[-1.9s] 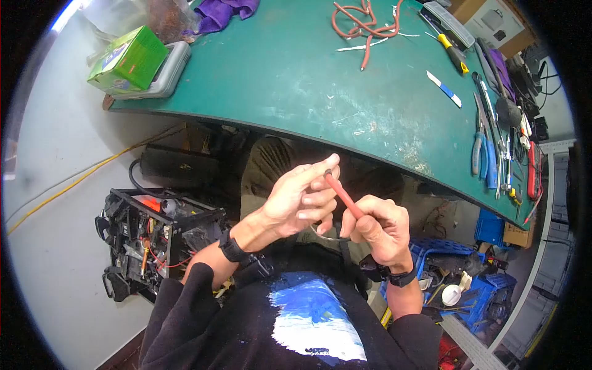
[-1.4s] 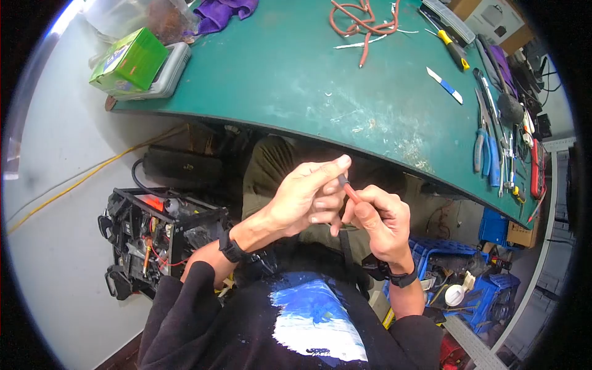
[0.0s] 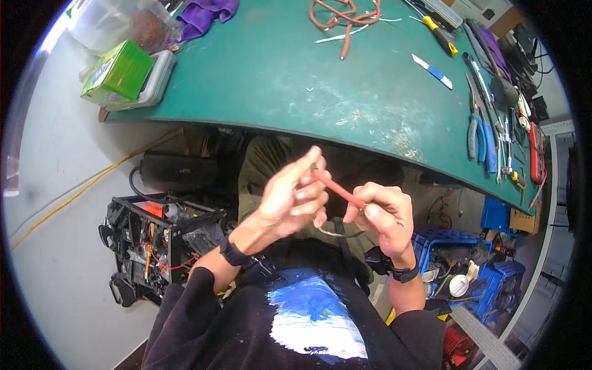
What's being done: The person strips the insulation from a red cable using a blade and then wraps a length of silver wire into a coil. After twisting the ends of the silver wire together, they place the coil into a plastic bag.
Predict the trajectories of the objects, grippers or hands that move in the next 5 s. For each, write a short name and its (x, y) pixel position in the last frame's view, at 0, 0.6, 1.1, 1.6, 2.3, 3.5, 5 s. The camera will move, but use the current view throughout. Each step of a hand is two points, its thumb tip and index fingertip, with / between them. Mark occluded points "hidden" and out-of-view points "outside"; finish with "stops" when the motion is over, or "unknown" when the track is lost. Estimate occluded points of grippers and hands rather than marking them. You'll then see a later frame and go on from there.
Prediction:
red cable with metal lug and bare silver wire: (352, 199) (347, 185) (357, 149) (349, 140) (352, 139) stops
blade wrapped in blue tape: (433, 71) (433, 71) (433, 71) (433, 71) (433, 71) (368, 104) (345, 119)
small black heat-shrink sleeve: hidden hidden (344, 109) (331, 114) (331, 103) (340, 101) (338, 102)
left hand: (309, 145)/(304, 179) (325, 147)/(308, 164) (334, 97)/(331, 88) (320, 105)/(325, 90) (325, 93)/(325, 89) (328, 97)/(326, 85) (315, 104)/(313, 92)
right hand: (369, 206)/(350, 212) (350, 198)/(348, 204) (359, 159)/(350, 176) (355, 151)/(353, 166) (450, 108)/(452, 95) (376, 112)/(382, 111) (351, 129)/(356, 132)

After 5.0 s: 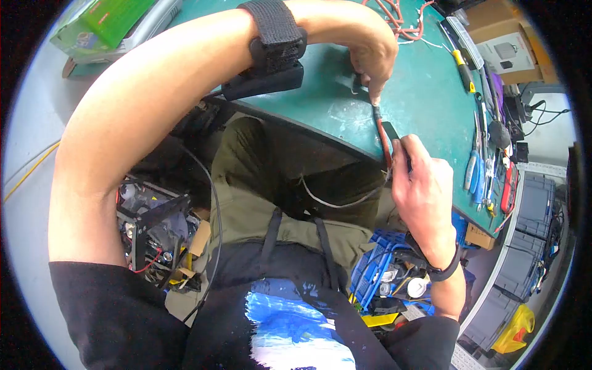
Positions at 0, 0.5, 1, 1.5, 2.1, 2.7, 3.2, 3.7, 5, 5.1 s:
red cable with metal lug and bare silver wire: (387, 155) (387, 153) (387, 154) (386, 155) (388, 157) (387, 159) (386, 157) (385, 153) (382, 180) (383, 182)
blade wrapped in blue tape: (396, 141) (394, 144) (396, 149) (397, 165) (401, 181) (405, 187) (443, 114) (446, 123) stops
small black heat-shrink sleeve: (376, 113) (377, 114) (377, 115) (378, 114) (378, 114) (376, 113) (376, 116) (377, 115) (387, 145) (389, 148)
left hand: (355, 108)/(346, 91) (420, 87)/(407, 75) (413, 79)/(400, 68) (372, 104)/(366, 88) (378, 100)/(365, 81) (372, 106)/(368, 91) (374, 107)/(369, 95) (375, 108)/(367, 93) (393, 163)/(388, 156) (397, 165)/(392, 157)
right hand: (393, 150)/(400, 155) (393, 155)/(400, 164) (396, 165)/(402, 173) (398, 177)/(405, 185) (395, 194)/(404, 204) (403, 199)/(405, 201) (445, 122)/(449, 115) (389, 173)/(398, 161) (375, 198)/(385, 181) (376, 196)/(386, 178)

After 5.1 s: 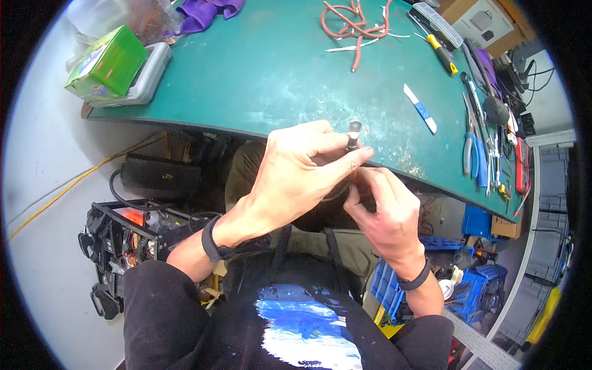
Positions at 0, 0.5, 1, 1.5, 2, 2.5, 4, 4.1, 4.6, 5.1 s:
red cable with metal lug and bare silver wire: (353, 176) (354, 174) (350, 196) (341, 198) (343, 212) (341, 191) (347, 198) (344, 194) (341, 216) (354, 215)
small black heat-shrink sleeve: (352, 143) (349, 142) (343, 151) (341, 162) (339, 163) (342, 150) (330, 160) (324, 155) (311, 196) (317, 179)
left hand: (359, 157)/(354, 150) (354, 155)/(349, 151) (353, 167)/(353, 169) (348, 177)/(344, 176) (346, 177)/(348, 185) (349, 212)/(345, 188) (344, 209)/(350, 195) (343, 202)/(345, 188) (339, 200)/(348, 189) (348, 215)/(359, 208)
right hand: (355, 192)/(357, 172) (361, 185)/(361, 169) (358, 199)/(353, 191) (342, 214)/(344, 201) (350, 213)/(345, 220) (347, 204)/(349, 191) (349, 226)/(345, 229) (350, 227)/(342, 229) (366, 250)/(353, 254) (370, 232)/(358, 241)

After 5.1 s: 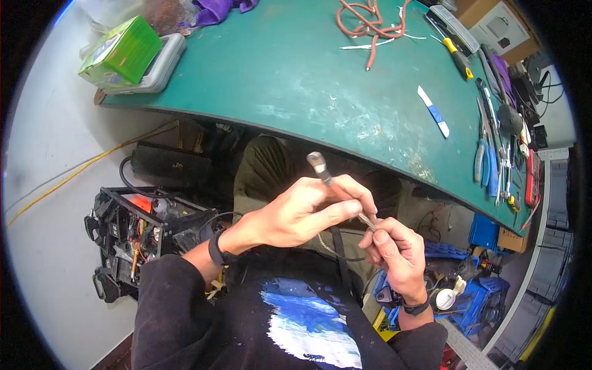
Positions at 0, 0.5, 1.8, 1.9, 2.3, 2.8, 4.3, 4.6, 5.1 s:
red cable with metal lug and bare silver wire: (360, 215) (349, 229) (390, 204) (392, 189) (395, 146) (367, 138) stops
blade wrapped in blue tape: (434, 112) (434, 112) (434, 112) (434, 112) (434, 112) (434, 112) (435, 101) (385, 114) (363, 124)
small black heat-shrink sleeve: (325, 176) (332, 210) (396, 193) (397, 175) (384, 128) (349, 129) stops
left hand: (353, 214)/(365, 208) (337, 239)/(332, 229) (373, 209)/(394, 188) (378, 186)/(394, 165) (379, 115)/(370, 108) (326, 130)/(341, 115) (302, 161)/(327, 136) stops
right hand: (375, 233)/(362, 242) (358, 239)/(356, 249) (381, 214)/(376, 210) (387, 195)/(380, 197) (389, 156)/(391, 157) (375, 145)/(376, 136) (441, 105)/(445, 98) (387, 116)/(395, 112) (367, 129)/(379, 131)

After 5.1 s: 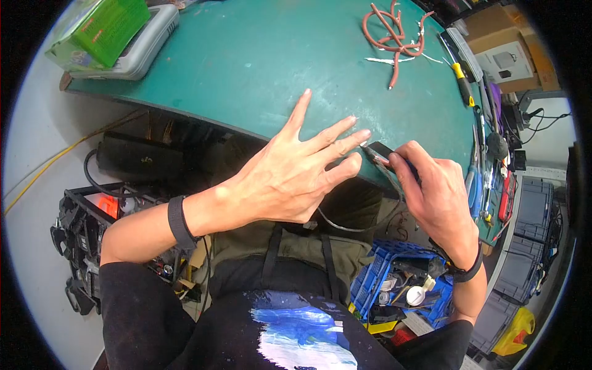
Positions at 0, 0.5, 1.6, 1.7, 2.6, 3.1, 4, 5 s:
red cable with metal lug and bare silver wire: (388, 172) (387, 172) (385, 171) (385, 171) (387, 174) (387, 169) (392, 175) (401, 190)
blade wrapped in blue tape: (388, 154) (384, 157) (385, 157) (385, 156) (385, 163) (393, 172) (429, 125) (429, 125)
small black heat-shrink sleeve: (369, 153) (368, 152) (369, 153) (369, 152) (369, 154) (373, 156) (364, 154) (390, 173)
left hand: (316, 184)/(348, 160) (316, 182)/(344, 164) (321, 182)/(343, 167) (321, 182)/(344, 168) (317, 179)/(340, 167) (318, 181)/(341, 168) (323, 185)/(375, 161) (391, 195)/(405, 170)
right hand: (393, 161)/(405, 165) (392, 169)/(400, 170) (391, 166)/(402, 172) (390, 168)/(402, 174) (398, 180)/(400, 177) (401, 182)/(401, 175) (413, 162)/(421, 142) (395, 193)/(411, 186)

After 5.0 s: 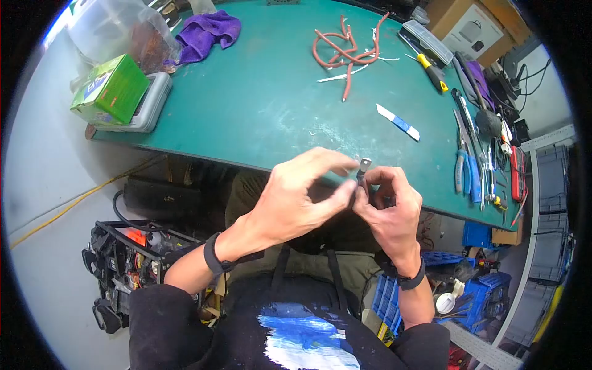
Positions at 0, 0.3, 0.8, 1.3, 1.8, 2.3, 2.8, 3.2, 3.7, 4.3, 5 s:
red cable with metal lug and bare silver wire: (358, 185) (375, 193) (377, 206) (376, 217) (388, 220) (387, 180) (369, 195) (395, 192) (379, 198) (342, 239) (300, 238)
small black heat-shrink sleeve: (361, 175) (367, 178) (367, 193) (370, 209) (383, 211) (375, 159) (382, 118) (386, 89) stops
left hand: (343, 190)/(349, 165) (365, 191)/(369, 174) (366, 201)/(376, 188) (366, 205)/(375, 193) (386, 217)/(397, 209) (374, 165)/(380, 161) (371, 62)/(369, 53) (413, 160)/(392, 156) (377, 161)/(377, 167) (333, 216)/(338, 211) (306, 238)/(288, 240)
right hand: (360, 191)/(371, 180) (365, 195)/(378, 185) (372, 209)/(374, 201) (369, 224)/(365, 215) (376, 226)/(366, 224) (386, 182)/(373, 180) (366, 208)/(357, 201) (395, 192)/(377, 190) (386, 194)/(364, 203) (342, 223)/(335, 238) (309, 258)/(321, 254)

